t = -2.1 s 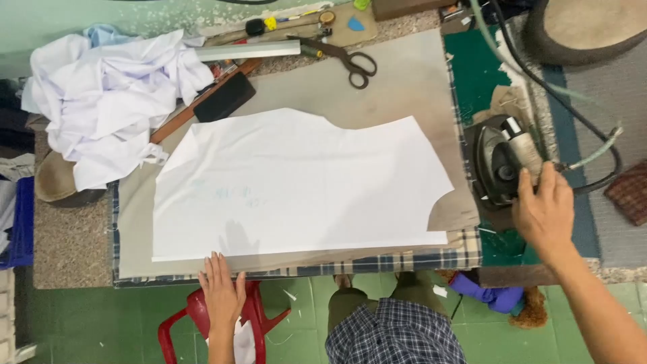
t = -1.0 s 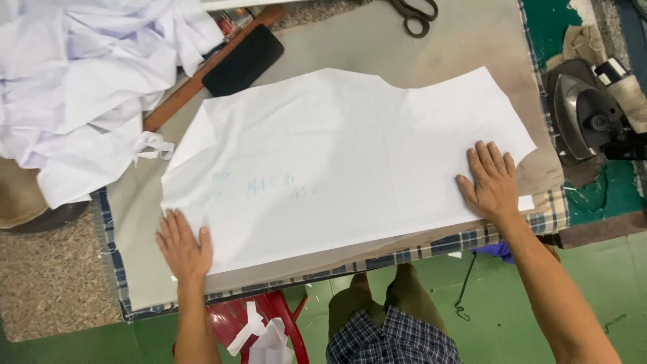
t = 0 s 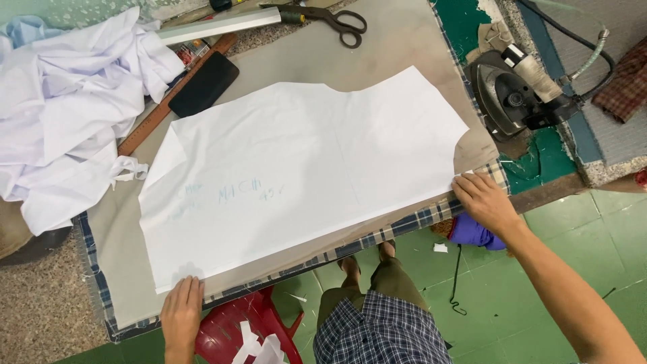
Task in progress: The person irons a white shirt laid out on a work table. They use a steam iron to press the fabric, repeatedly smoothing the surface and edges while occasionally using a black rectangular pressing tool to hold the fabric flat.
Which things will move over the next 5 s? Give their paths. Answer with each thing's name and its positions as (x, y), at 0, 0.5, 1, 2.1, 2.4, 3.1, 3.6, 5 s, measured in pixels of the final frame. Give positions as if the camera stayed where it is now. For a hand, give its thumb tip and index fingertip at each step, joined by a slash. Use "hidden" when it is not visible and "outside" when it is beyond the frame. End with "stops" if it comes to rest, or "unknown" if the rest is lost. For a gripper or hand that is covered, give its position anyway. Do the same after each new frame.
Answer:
left hand: (205, 289)/(197, 279) (195, 283)/(194, 275) (183, 265)/(182, 253) (311, 258)/(291, 235) (407, 197)/(375, 183) (406, 198)/(373, 186) (418, 201)/(395, 183) (473, 202)/(450, 177)
right hand: (467, 195)/(452, 182) (462, 184)/(457, 181) (461, 169)/(451, 156) (516, 77)/(528, 53) (509, 73)/(531, 62) (511, 70)/(531, 61) stops

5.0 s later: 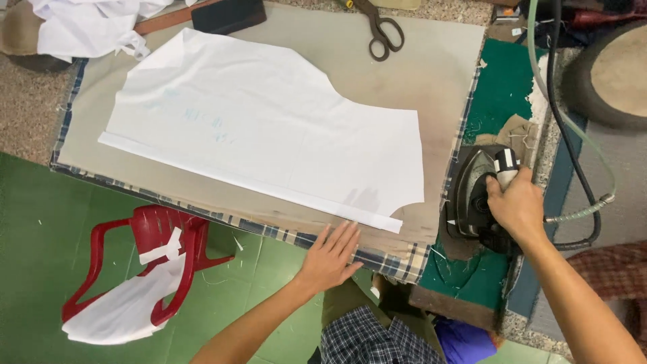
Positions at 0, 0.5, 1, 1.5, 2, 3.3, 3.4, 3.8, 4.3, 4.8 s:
left hand: (364, 264)/(360, 230) (366, 233)/(358, 211) (378, 246)/(367, 212) (360, 238)/(351, 206) (309, 215)/(297, 185) (283, 151)/(275, 124) (281, 144)/(272, 118) (280, 141)/(272, 114) (325, 195)/(316, 163) (312, 215)/(297, 186)
right hand: (491, 179)/(515, 179) (399, 241)/(400, 221) (377, 255)/(380, 223) (370, 265)/(371, 230) (370, 262)/(371, 230) (375, 158)/(400, 140) (375, 147)/(402, 134) (373, 141)/(401, 125) (387, 211)/(399, 181) (360, 252)/(355, 220)

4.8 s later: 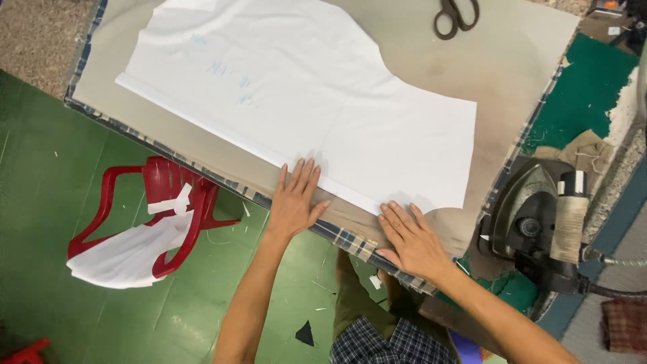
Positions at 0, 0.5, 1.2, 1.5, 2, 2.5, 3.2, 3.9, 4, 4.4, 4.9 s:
steam iron: (538, 224) (538, 224) (538, 227) (545, 230) (489, 250) (456, 251) (450, 251) (435, 244) (434, 242) (434, 242) (407, 227)
left hand: (332, 202)/(320, 168) (327, 205)/(319, 168) (346, 263)/(351, 229) (380, 237)/(374, 201) (396, 246)/(395, 203) (395, 246)/(395, 204) (341, 212)/(330, 176) (341, 213)/(327, 175) (345, 213)/(330, 174) (351, 216)/(341, 176) (309, 190)/(308, 158)
right hand: (376, 252)/(377, 217) (374, 251)/(375, 214) (552, 213)/(583, 210) (554, 218)/(563, 218) (494, 268)/(505, 221) (445, 265)/(453, 229) (436, 265)/(446, 232) (417, 255)/(432, 229) (416, 254)/(429, 226) (416, 253)/(428, 224) (387, 234)/(401, 210)

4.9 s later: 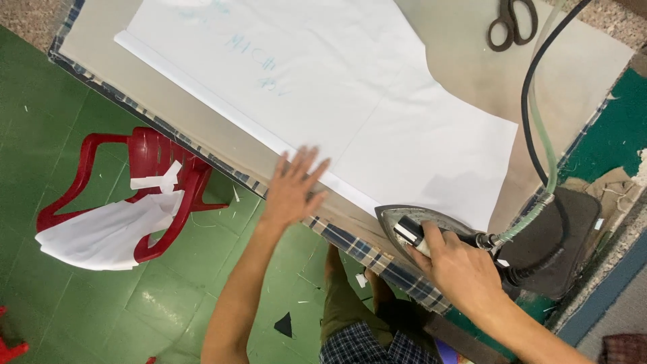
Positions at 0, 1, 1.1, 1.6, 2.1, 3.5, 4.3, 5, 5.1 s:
steam iron: (429, 245) (435, 243) (435, 243) (435, 243) (437, 244) (405, 227) (382, 212) (361, 200) (361, 200)
left hand: (330, 193)/(331, 157) (337, 211)/(331, 171) (338, 211)/(333, 171) (343, 213)/(337, 172) (340, 207)/(334, 165) (311, 188)/(301, 147) (310, 185)/(300, 146) (285, 167)/(274, 128) (285, 167)/(273, 127)
right hand: (411, 251)/(428, 227) (455, 305)/(459, 266) (456, 305)/(460, 266) (458, 302)/(461, 268) (461, 307)/(461, 269) (427, 291)/(430, 240) (368, 217)/(385, 192) (347, 204)/(363, 179) (346, 204)/(362, 181)

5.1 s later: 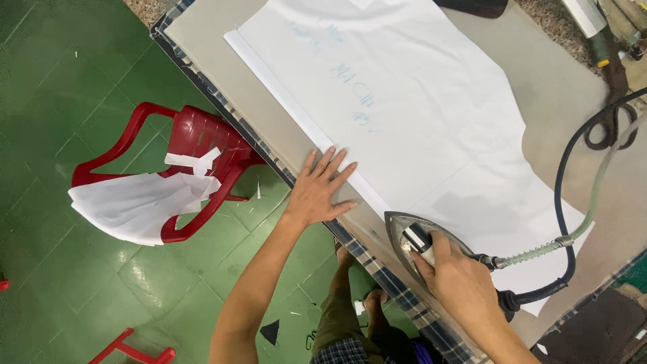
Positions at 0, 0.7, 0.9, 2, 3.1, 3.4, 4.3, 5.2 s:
steam iron: (430, 257) (428, 254) (421, 246) (404, 226) (507, 236) (574, 264) (572, 254) (564, 256)
black rectangular pressing block: (473, 6) (473, 6) (473, 6) (473, 6) (473, 6) (473, 6) outside (470, 197)
left hand: (359, 203)/(357, 162) (357, 201)/(356, 162) (356, 201)/(356, 162) (342, 182)/(340, 143) (376, 187)/(378, 145) (451, 211)/(452, 171) (446, 15)/outside (426, 212)/(474, 212)
right hand: (415, 258)/(433, 238) (413, 255)/(433, 236) (405, 247)/(427, 229) (389, 223)/(412, 210) (508, 221)/(526, 223) (584, 246)/(599, 257) (573, 251)/(599, 258) (565, 247)/(591, 257)

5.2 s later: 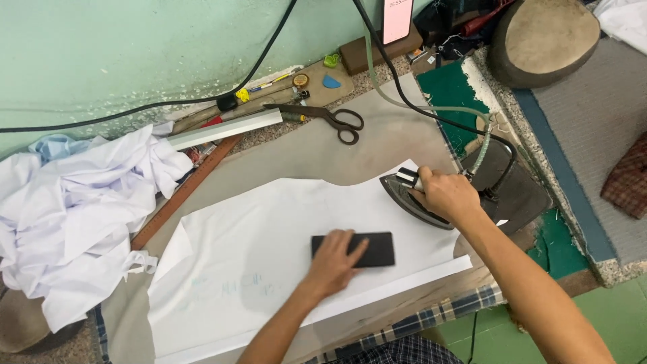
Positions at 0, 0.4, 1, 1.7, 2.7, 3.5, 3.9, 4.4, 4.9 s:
steam iron: (423, 197) (428, 199) (422, 211) (439, 219) (439, 220) (478, 217) (515, 186) stops
black rectangular pressing block: (353, 250) (338, 242) (302, 261) (296, 251) (297, 252) (373, 241) (395, 225) (396, 226) (464, 258)
left hand: (358, 271)/(369, 242) (351, 254)/(346, 231) (320, 261)/(302, 246) (315, 254)/(297, 236) (315, 253)/(297, 236) (385, 244)/(368, 225) (407, 221)/(383, 210) (410, 220)/(383, 209) (482, 257)/(448, 243)
right hand: (416, 194)/(428, 181) (434, 216)/(431, 186) (407, 209)/(409, 187) (432, 216)/(441, 198) (436, 218)/(442, 201) (467, 219)/(477, 204) (502, 173)/(518, 158) (538, 203)/(533, 191) (511, 178)/(518, 146)

